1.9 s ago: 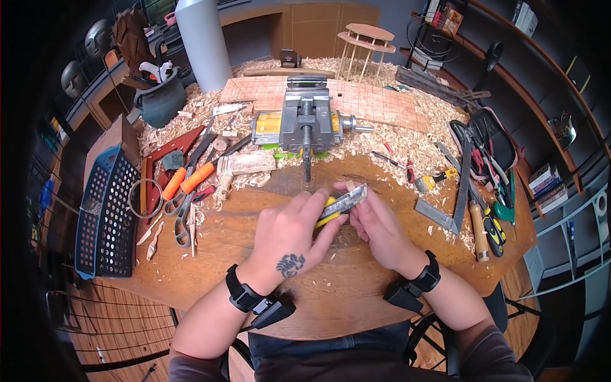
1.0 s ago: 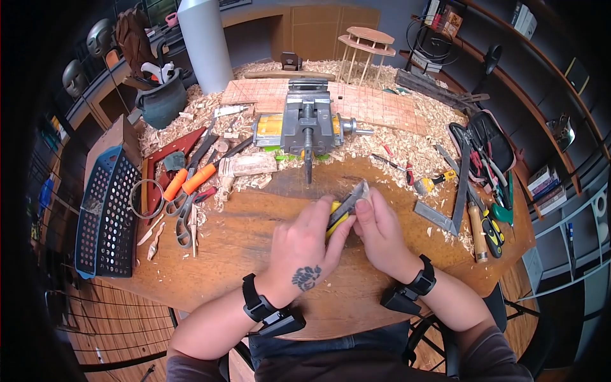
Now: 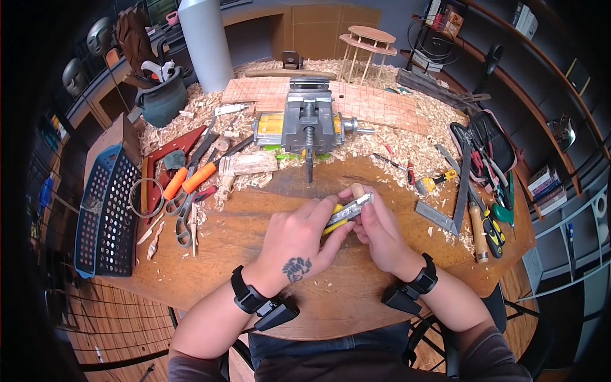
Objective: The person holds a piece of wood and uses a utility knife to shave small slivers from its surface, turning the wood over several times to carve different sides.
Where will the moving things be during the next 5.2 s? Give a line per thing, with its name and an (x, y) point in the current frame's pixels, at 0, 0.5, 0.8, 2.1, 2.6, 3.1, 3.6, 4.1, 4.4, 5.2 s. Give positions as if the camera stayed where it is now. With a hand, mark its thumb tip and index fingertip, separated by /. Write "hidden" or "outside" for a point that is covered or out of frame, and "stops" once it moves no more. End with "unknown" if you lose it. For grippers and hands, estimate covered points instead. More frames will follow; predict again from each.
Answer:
yellow and black utility knife: (340, 214) (341, 213) (343, 212) (338, 213) (339, 213) (337, 202) (332, 203) (337, 207) (304, 182) (299, 179)
left hand: (347, 227)/(336, 201) (347, 223)/(334, 199) (347, 223)/(333, 199) (343, 223)/(330, 200) (346, 224)/(332, 200) (338, 214)/(324, 194) (337, 215)/(323, 192) (341, 222)/(329, 198) (318, 193)/(301, 176) (315, 191)/(298, 176)
right hand: (365, 199)/(343, 199) (358, 200)/(349, 203) (357, 201)/(349, 204) (366, 196)/(339, 191) (356, 201)/(342, 191) (355, 198)/(345, 198) (368, 192)/(344, 183) (358, 198)/(346, 194) (359, 200)/(350, 206) (366, 201)/(345, 203)

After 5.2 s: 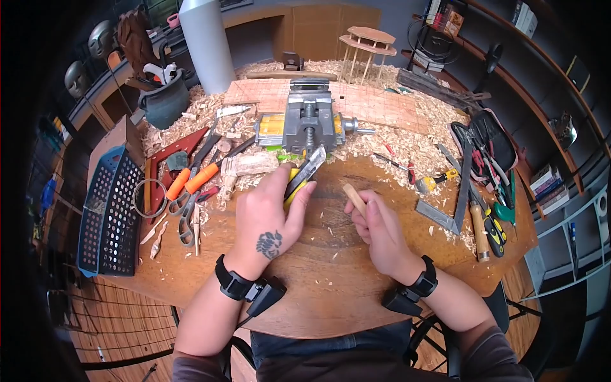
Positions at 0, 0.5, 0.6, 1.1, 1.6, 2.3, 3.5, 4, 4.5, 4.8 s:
yellow and black utility knife: (300, 179) (327, 200) (331, 202) (337, 207) (335, 202) (317, 193) (317, 192) (333, 208) stops
left hand: (315, 190)/(299, 176) (333, 210)/(321, 190) (336, 214)/(324, 192) (341, 219)/(329, 196) (340, 213)/(325, 192) (327, 200)/(313, 185) (326, 200)/(310, 183) (338, 220)/(325, 198) (338, 220)/(325, 197) (337, 213)/(323, 193)
right hand: (366, 200)/(346, 202) (364, 195)/(339, 200) (364, 195)/(338, 197) (353, 202)/(339, 197) (350, 196)/(342, 209) (365, 188)/(344, 202) (357, 192)/(340, 209) (357, 198)/(340, 198) (351, 200)/(343, 210) (351, 196)/(350, 219)

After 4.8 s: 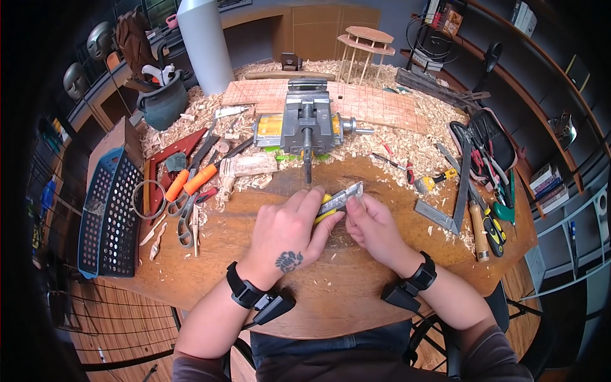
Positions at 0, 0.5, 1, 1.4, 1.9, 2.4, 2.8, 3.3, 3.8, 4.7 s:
yellow and black utility knife: (331, 204) (325, 201) (333, 215) (334, 207) (325, 205) (331, 210) (332, 207) (322, 196) (334, 214) (332, 209)
left hand: (335, 214)/(321, 193) (332, 211)/(317, 193) (337, 227)/(327, 202) (335, 221)/(323, 198) (331, 216)/(318, 195) (335, 224)/(323, 199) (335, 220)/(322, 199) (329, 207)/(314, 193) (338, 226)/(324, 203) (334, 221)/(322, 199)
right hand: (349, 197)/(348, 219) (355, 195)/(346, 207) (348, 207)/(341, 211) (346, 203)/(343, 218) (347, 204)/(335, 204) (346, 204)/(338, 212) (347, 200)/(343, 221) (350, 199)/(345, 215) (349, 204)/(339, 208) (348, 206)/(340, 211)

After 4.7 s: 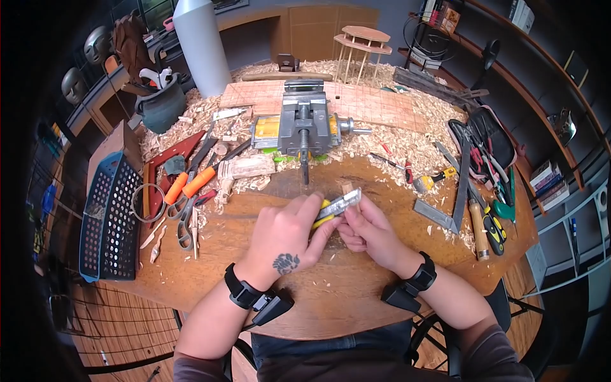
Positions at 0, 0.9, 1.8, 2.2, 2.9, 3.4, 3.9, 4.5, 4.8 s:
yellow and black utility knife: (329, 210) (310, 192) (331, 210) (310, 192) (329, 207) (326, 207) (333, 210) (307, 189) (329, 208)
left hand: (332, 222)/(319, 200) (319, 200)/(303, 190) (336, 225)/(323, 206) (319, 201)/(302, 188) (333, 219)/(317, 202) (332, 219)/(319, 202) (337, 223)/(323, 205) (316, 196)/(298, 192) (335, 219)/(320, 201)
right hand: (345, 207)/(338, 212) (349, 198)/(340, 216) (348, 202)/(332, 204) (349, 201)/(341, 210) (348, 201)/(339, 206) (357, 195)/(335, 205) (348, 200)/(337, 210) (355, 195)/(337, 214) (359, 194)/(339, 207)

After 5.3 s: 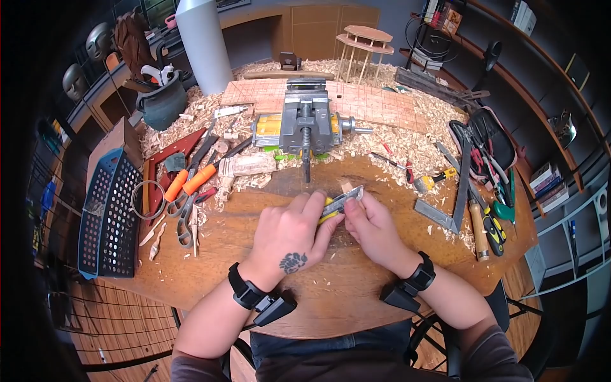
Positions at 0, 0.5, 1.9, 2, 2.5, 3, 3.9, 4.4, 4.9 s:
yellow and black utility knife: (332, 206) (322, 200) (330, 206) stops
right hand: (347, 199)/(337, 208) (354, 198)/(335, 208) (355, 196)/(339, 207) (355, 197)/(341, 208) (354, 199)/(342, 213) (355, 197)/(340, 211) (350, 198)/(347, 208) (350, 200)/(338, 194) (350, 200)/(340, 191)

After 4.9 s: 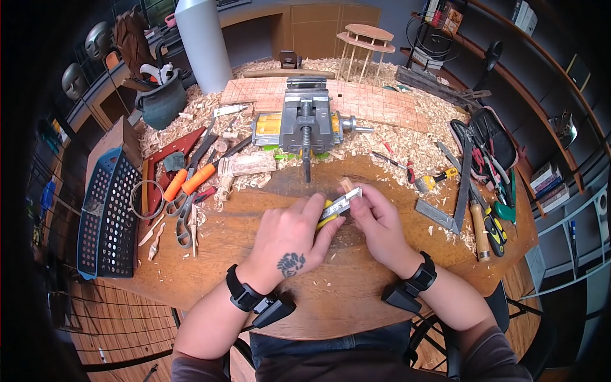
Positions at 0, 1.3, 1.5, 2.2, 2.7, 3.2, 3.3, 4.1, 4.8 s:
small wooden stick: (352, 193) (354, 197) (357, 197) (364, 201) (369, 201) (379, 192) (375, 188) (358, 201) (358, 201)
left hand: (336, 223)/(323, 205) (340, 227)/(326, 208) (339, 224)/(324, 205) (339, 222)/(322, 206) (348, 220)/(327, 214) (340, 210)/(318, 210) (343, 210)/(319, 210) (340, 227)/(326, 210) (339, 227)/(325, 210)
right hand: (350, 200)/(341, 191) (351, 204)/(340, 208) (350, 201)/(338, 211) (350, 198)/(343, 219) (352, 196)/(351, 220) (364, 189)/(362, 209) (365, 187)/(358, 204) (353, 204)/(338, 207) (354, 205)/(341, 213)

